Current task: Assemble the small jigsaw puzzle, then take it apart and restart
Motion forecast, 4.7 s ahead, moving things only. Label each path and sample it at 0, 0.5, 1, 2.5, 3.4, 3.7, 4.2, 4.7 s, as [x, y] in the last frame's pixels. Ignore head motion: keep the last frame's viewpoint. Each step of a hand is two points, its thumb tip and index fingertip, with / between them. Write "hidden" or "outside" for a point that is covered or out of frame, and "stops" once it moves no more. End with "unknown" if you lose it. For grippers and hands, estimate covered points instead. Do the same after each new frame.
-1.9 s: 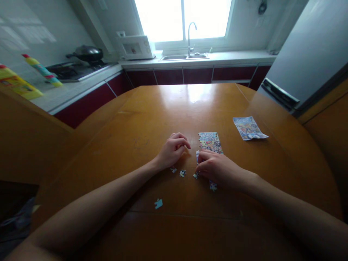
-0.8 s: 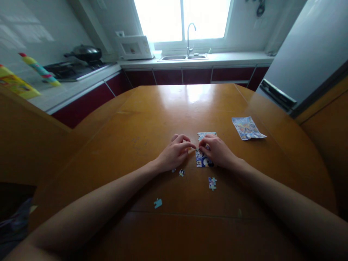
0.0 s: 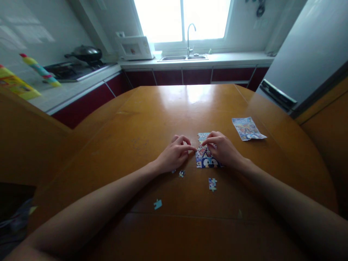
right hand: [207, 145]/[201, 147] [207, 148]/[200, 153] [211, 144]/[204, 147] [214, 140]/[207, 143] [207, 150]/[199, 154] stops

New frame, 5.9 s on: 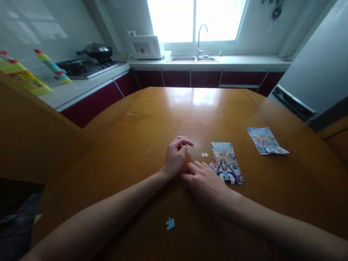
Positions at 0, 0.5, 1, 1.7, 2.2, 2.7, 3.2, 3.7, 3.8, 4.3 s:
left hand: [186, 146]/[193, 148] [192, 151]/[200, 154] [200, 160]/[209, 162] [201, 164]/[213, 161] [201, 164]/[213, 163] [201, 158]/[208, 152] [203, 157]/[203, 159] [198, 152]/[200, 153] [199, 154]/[201, 155] [200, 156]/[202, 157]
right hand: [188, 182]/[185, 182] [212, 160]/[209, 157] [216, 157]/[215, 156] [224, 159]/[215, 161] [226, 160]/[214, 162] [226, 161]/[215, 165] [230, 153]/[222, 155] [229, 153]/[223, 155] [230, 153]/[223, 155] [227, 152]/[221, 146]

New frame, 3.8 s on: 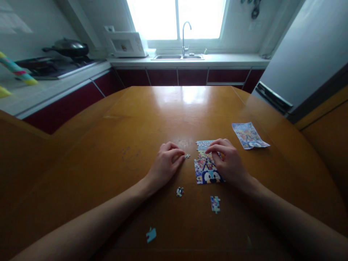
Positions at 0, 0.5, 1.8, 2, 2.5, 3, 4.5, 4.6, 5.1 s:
black and white patterned jigsaw piece: [180, 191] [180, 191] [180, 191] [180, 191] [180, 191] [178, 193] [192, 161] [192, 161] [195, 164]
partly assembled cartoon jigsaw puzzle: [208, 162] [208, 162] [205, 170] [206, 170] [204, 174] stops
left hand: [183, 155]/[185, 156] [185, 158]/[186, 159] [187, 160]/[186, 161] [186, 158]/[188, 161] [181, 153]/[184, 158] [180, 152]/[184, 157] [185, 160]/[190, 161] [186, 163]/[192, 164] [192, 167]/[194, 166]
right hand: [213, 152]/[206, 155] [212, 151]/[206, 145] [208, 157]/[201, 152] [209, 156]/[201, 153] [201, 168]/[195, 167] [181, 196]/[179, 199] [194, 162]/[189, 164] [194, 163]/[189, 163] [200, 162]/[195, 164]

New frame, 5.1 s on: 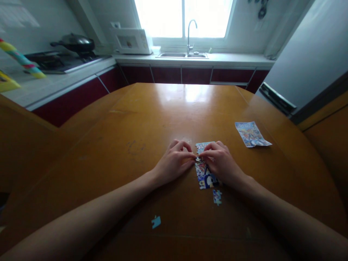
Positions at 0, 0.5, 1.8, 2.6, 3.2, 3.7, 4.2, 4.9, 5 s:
left hand: [195, 161]/[197, 160] [190, 160]/[200, 164] [186, 159]/[198, 165] [188, 154]/[187, 154] [191, 156]/[191, 156] [193, 156]/[194, 156] [194, 159]/[195, 161] [187, 153]/[194, 155] [189, 156]/[196, 157]
right hand: [203, 157]/[198, 159] [211, 155]/[202, 158] [207, 160]/[197, 163] [214, 150]/[208, 153] [212, 151]/[207, 154] [205, 156]/[196, 157] [203, 161]/[195, 160] stops

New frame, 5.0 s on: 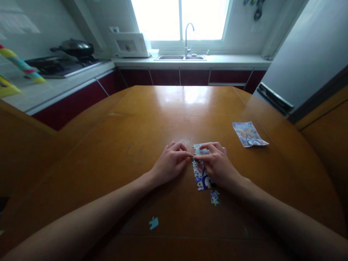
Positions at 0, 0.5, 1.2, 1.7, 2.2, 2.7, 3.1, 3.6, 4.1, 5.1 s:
joined pair of jigsaw pieces: [215, 197] [215, 197] [215, 197] [215, 197] [214, 197] [214, 197] [212, 199] [210, 195] [206, 186] [205, 195]
left hand: [186, 157]/[193, 158] [187, 158]/[195, 159] [185, 159]/[196, 158] [184, 156]/[191, 157] [186, 157]/[191, 158] [185, 157]/[191, 158] [186, 157]/[191, 159] [186, 157]/[191, 159] [194, 168]/[201, 165] [198, 179]/[199, 177]
right hand: [202, 160]/[192, 160] [204, 159]/[194, 159] [212, 152]/[201, 149] [218, 147]/[212, 145] [222, 200]/[217, 199] [222, 205]/[218, 201] [221, 206]/[217, 202] [217, 199]/[214, 196] [215, 173]/[210, 173] [211, 196]/[211, 200]

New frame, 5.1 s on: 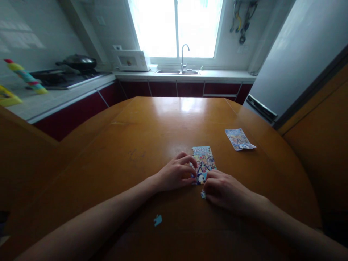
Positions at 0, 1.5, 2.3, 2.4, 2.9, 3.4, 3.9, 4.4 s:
joined pair of jigsaw pieces: [203, 194] [196, 168] [195, 165] [195, 165] [194, 162] [193, 155] stops
left hand: [197, 179]/[197, 178] [185, 165]/[197, 167] [182, 161]/[191, 161] [182, 161]/[191, 161] [182, 161]/[190, 161] [184, 160]/[190, 161] [184, 159]/[190, 156] [184, 161]/[192, 155]
right hand: [209, 194]/[208, 197] [200, 172]/[200, 172] [200, 171]/[198, 168] [200, 170]/[197, 167] [197, 164]/[196, 161] [194, 156]/[193, 153] [193, 155]/[192, 152] [200, 150]/[194, 150]

